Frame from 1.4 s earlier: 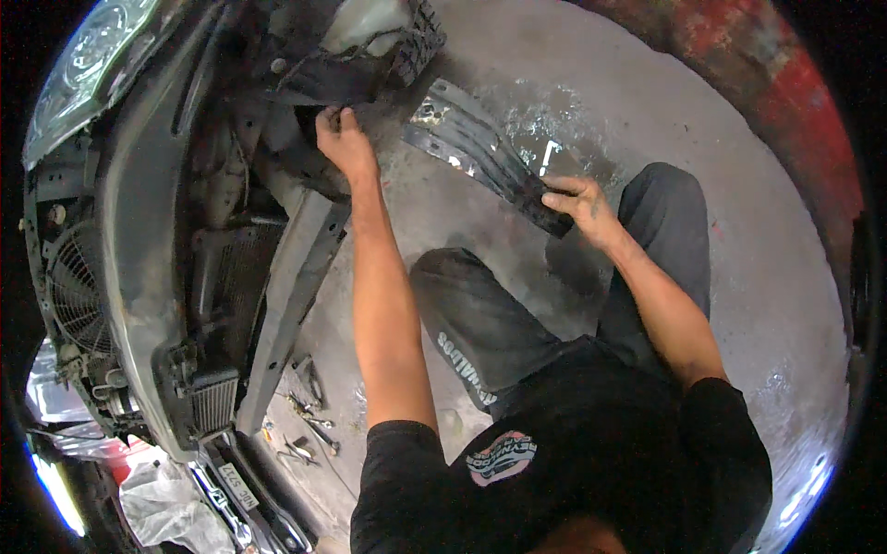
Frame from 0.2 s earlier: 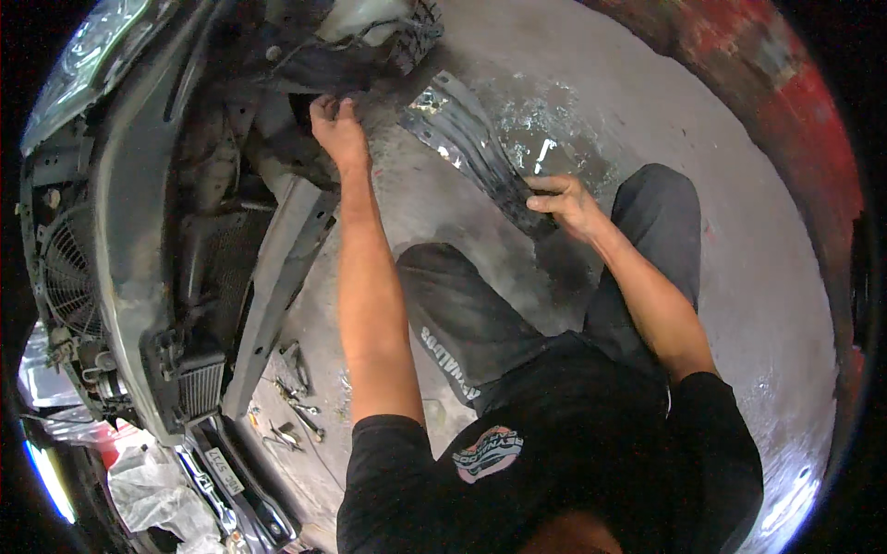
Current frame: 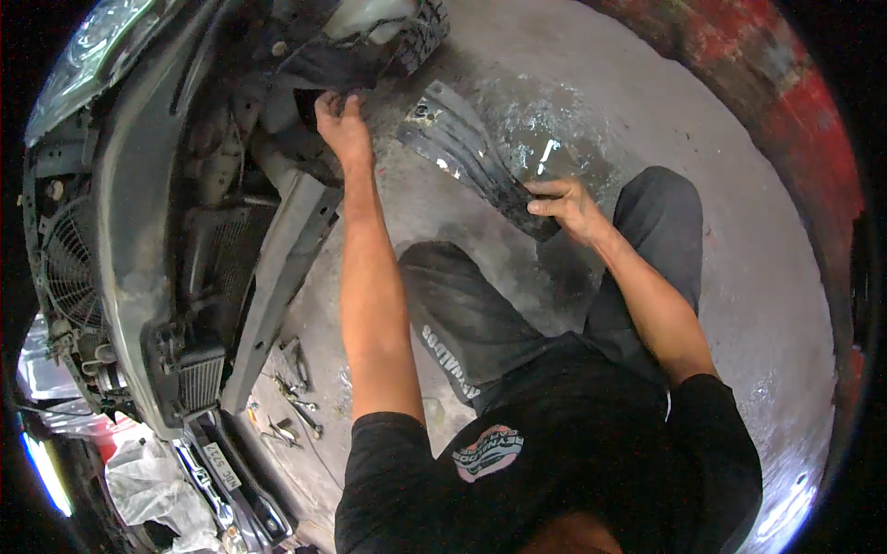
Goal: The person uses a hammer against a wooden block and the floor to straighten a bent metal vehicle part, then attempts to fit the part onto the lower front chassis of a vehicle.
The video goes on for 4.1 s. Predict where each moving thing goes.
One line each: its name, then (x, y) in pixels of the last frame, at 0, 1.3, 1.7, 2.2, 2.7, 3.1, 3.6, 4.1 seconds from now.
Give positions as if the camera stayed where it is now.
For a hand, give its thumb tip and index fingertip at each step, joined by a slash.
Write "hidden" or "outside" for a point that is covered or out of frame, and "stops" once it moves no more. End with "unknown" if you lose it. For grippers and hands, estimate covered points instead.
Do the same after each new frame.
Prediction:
bent dark metal bracket: (474, 157) (466, 160) (466, 158) (465, 157) (458, 153) (469, 165) (450, 177) (454, 181)
left hand: (353, 94)/(340, 88) (350, 95)/(342, 90) (355, 94)/(343, 88) (372, 117)/(378, 108) (422, 147)/(426, 144) (437, 155)/(442, 153) (412, 172)/(416, 167) (402, 178)/(412, 174)
right hand: (531, 205)/(520, 189) (528, 205)/(513, 190) (529, 204)/(516, 188) (528, 203)/(513, 190) (516, 203)/(511, 185) (516, 199)/(513, 188) (508, 209)/(502, 195) (508, 203)/(499, 191)

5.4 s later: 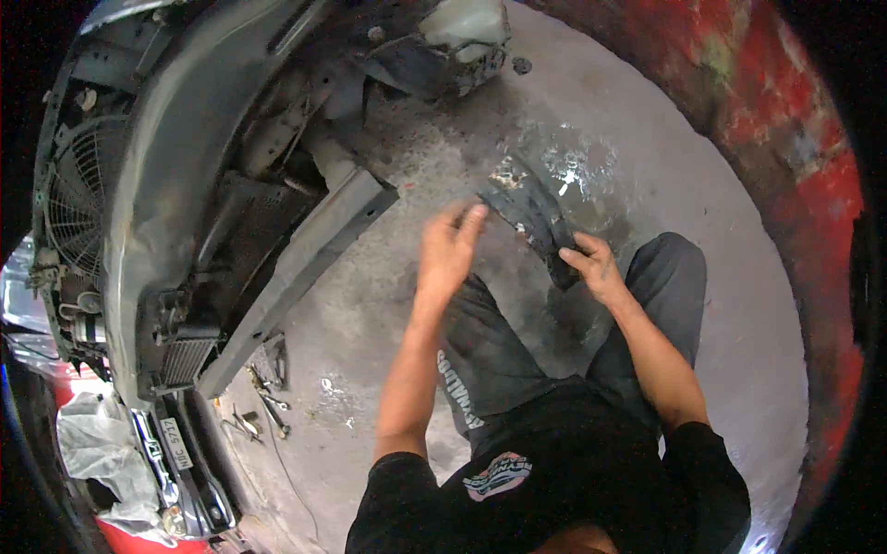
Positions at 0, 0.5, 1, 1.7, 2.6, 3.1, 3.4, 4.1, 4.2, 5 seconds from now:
bent dark metal bracket: (534, 215) (516, 182) (502, 170) (518, 178) (548, 150) (527, 175) (469, 186) (422, 188) (410, 193) (370, 199)
left hand: (476, 208)/(477, 208) (369, 166)/(356, 159) (374, 173)/(367, 159) (385, 174)/(377, 155) (379, 177)/(371, 158) (379, 180)/(371, 160) (375, 183)/(366, 163) (356, 205)/(352, 190) (354, 205)/(349, 191) (324, 206)/(321, 204)
right hand: (561, 249)/(555, 238) (536, 222)/(530, 209) (520, 201)/(515, 186) (513, 210)/(533, 161) (507, 204)/(546, 147) (491, 240)/(490, 228) (472, 248)/(452, 231) (451, 249)/(437, 243) (445, 250)/(433, 245) (419, 250)/(418, 243)

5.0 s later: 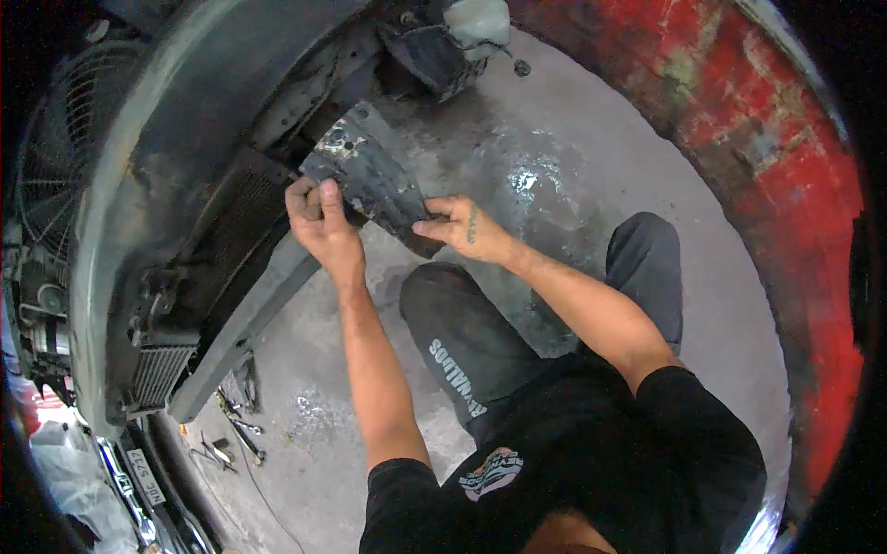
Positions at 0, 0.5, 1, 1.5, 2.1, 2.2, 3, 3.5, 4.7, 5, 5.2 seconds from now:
left hand: (330, 174)/(322, 177) (339, 176)/(322, 175) (336, 169)/(319, 166) (332, 172)/(321, 162) (333, 174)/(313, 160) (328, 175)/(309, 162) (342, 165)/(318, 151) (344, 165)/(321, 150) (346, 162)/(327, 154) (338, 166)/(324, 159) (336, 167)/(322, 162)
right hand: (416, 227)/(412, 223) (428, 211)/(432, 199) (427, 211)/(443, 210) (431, 211)/(443, 210) (423, 223)/(422, 214) (418, 226)/(413, 204) (427, 222)/(417, 201) (428, 223)/(416, 200) (428, 221)/(421, 206) (423, 222)/(421, 211) (423, 218)/(428, 211)

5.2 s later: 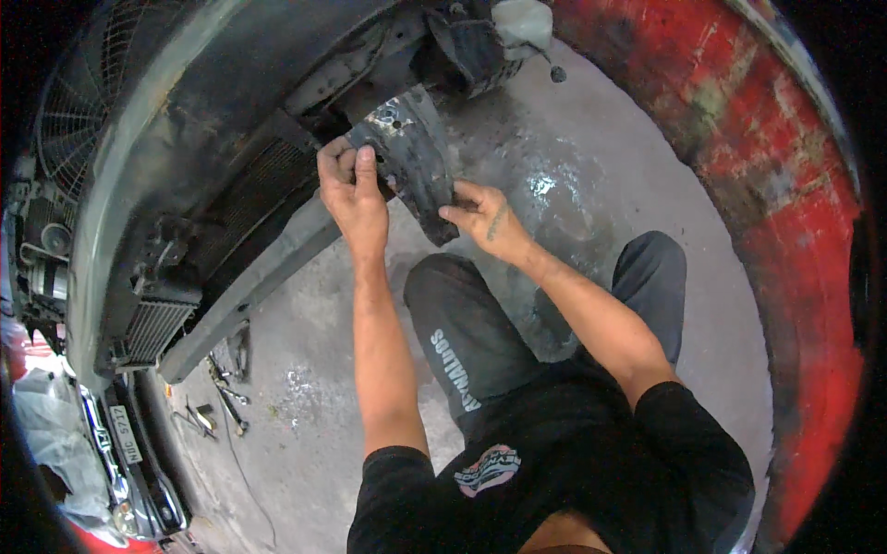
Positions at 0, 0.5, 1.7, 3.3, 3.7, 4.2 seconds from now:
bent dark metal bracket: (412, 158) (395, 153) (360, 158) (377, 337) (269, 435) (254, 415)
left hand: (368, 145)/(353, 138) (345, 143)/(333, 137) (317, 145)/(302, 141) (371, 332)/(366, 330) (263, 436)/(265, 432) (248, 415)/(251, 415)
right hand: (445, 208)/(450, 202) (461, 204)/(448, 181) (518, 240)/(509, 230) (407, 323)/(405, 320) (432, 414)/(432, 411) (352, 427)/(360, 428)

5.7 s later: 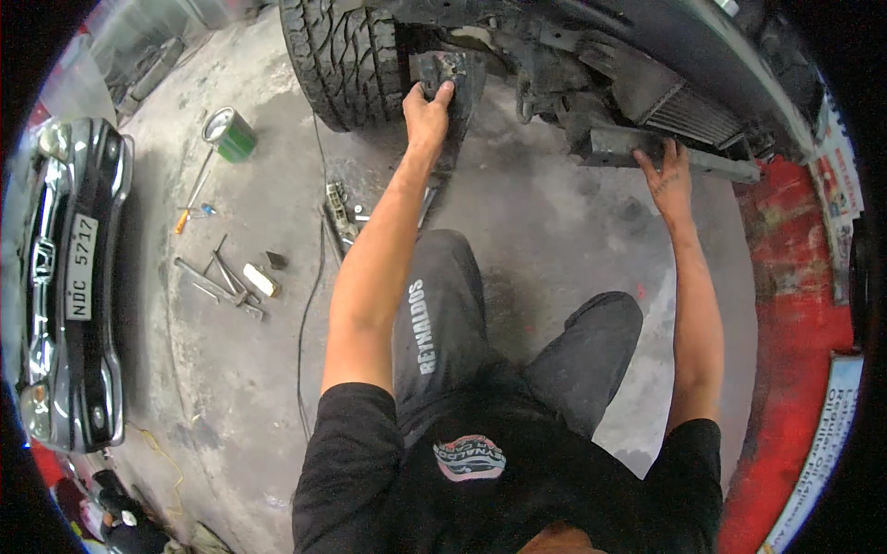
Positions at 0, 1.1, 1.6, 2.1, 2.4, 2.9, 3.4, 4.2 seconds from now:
bent dark metal bracket: (452, 100) (495, 61) (489, 49) (485, 43) (482, 46) (477, 79) (485, 55) (492, 87)
left hand: (450, 81)/(446, 78) (497, 46)/(489, 40) (486, 32)/(480, 28) (486, 28)/(479, 22) (482, 29)/(477, 19) (475, 64)/(471, 54) (484, 43)/(479, 33) (488, 76)/(477, 53)

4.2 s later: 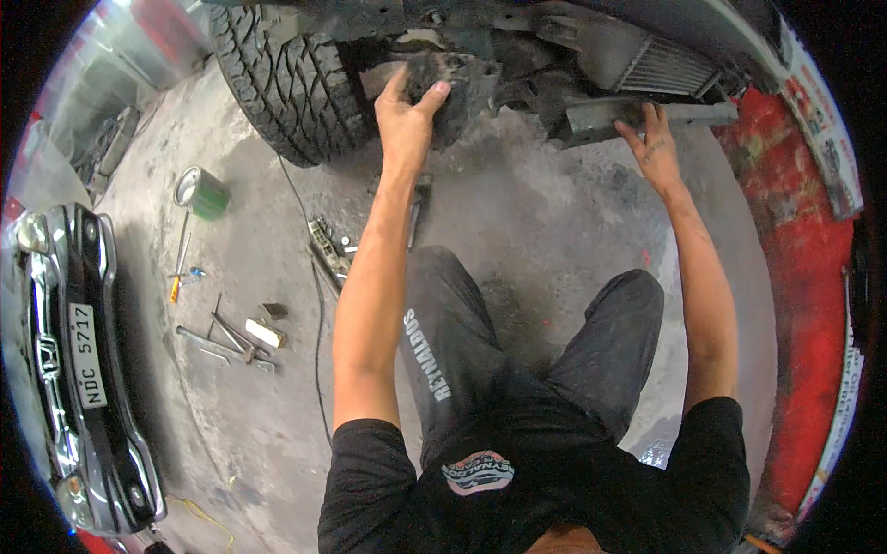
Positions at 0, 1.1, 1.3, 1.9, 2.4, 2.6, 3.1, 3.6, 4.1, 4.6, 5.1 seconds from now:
bent dark metal bracket: (452, 91) (464, 89) (462, 87) (449, 48) (453, 50) (449, 47) (451, 49) (445, 48) (438, 46) (435, 44) (426, 46)
left hand: (445, 81)/(428, 59) (468, 82)/(443, 30) (463, 77)/(431, 32) (442, 41)/(426, 26) (439, 40)/(425, 32) (441, 35)/(429, 27) (438, 39)/(428, 32) (438, 42)/(427, 36) (431, 38)/(419, 35) (434, 40)/(422, 31) (429, 37)/(411, 33)

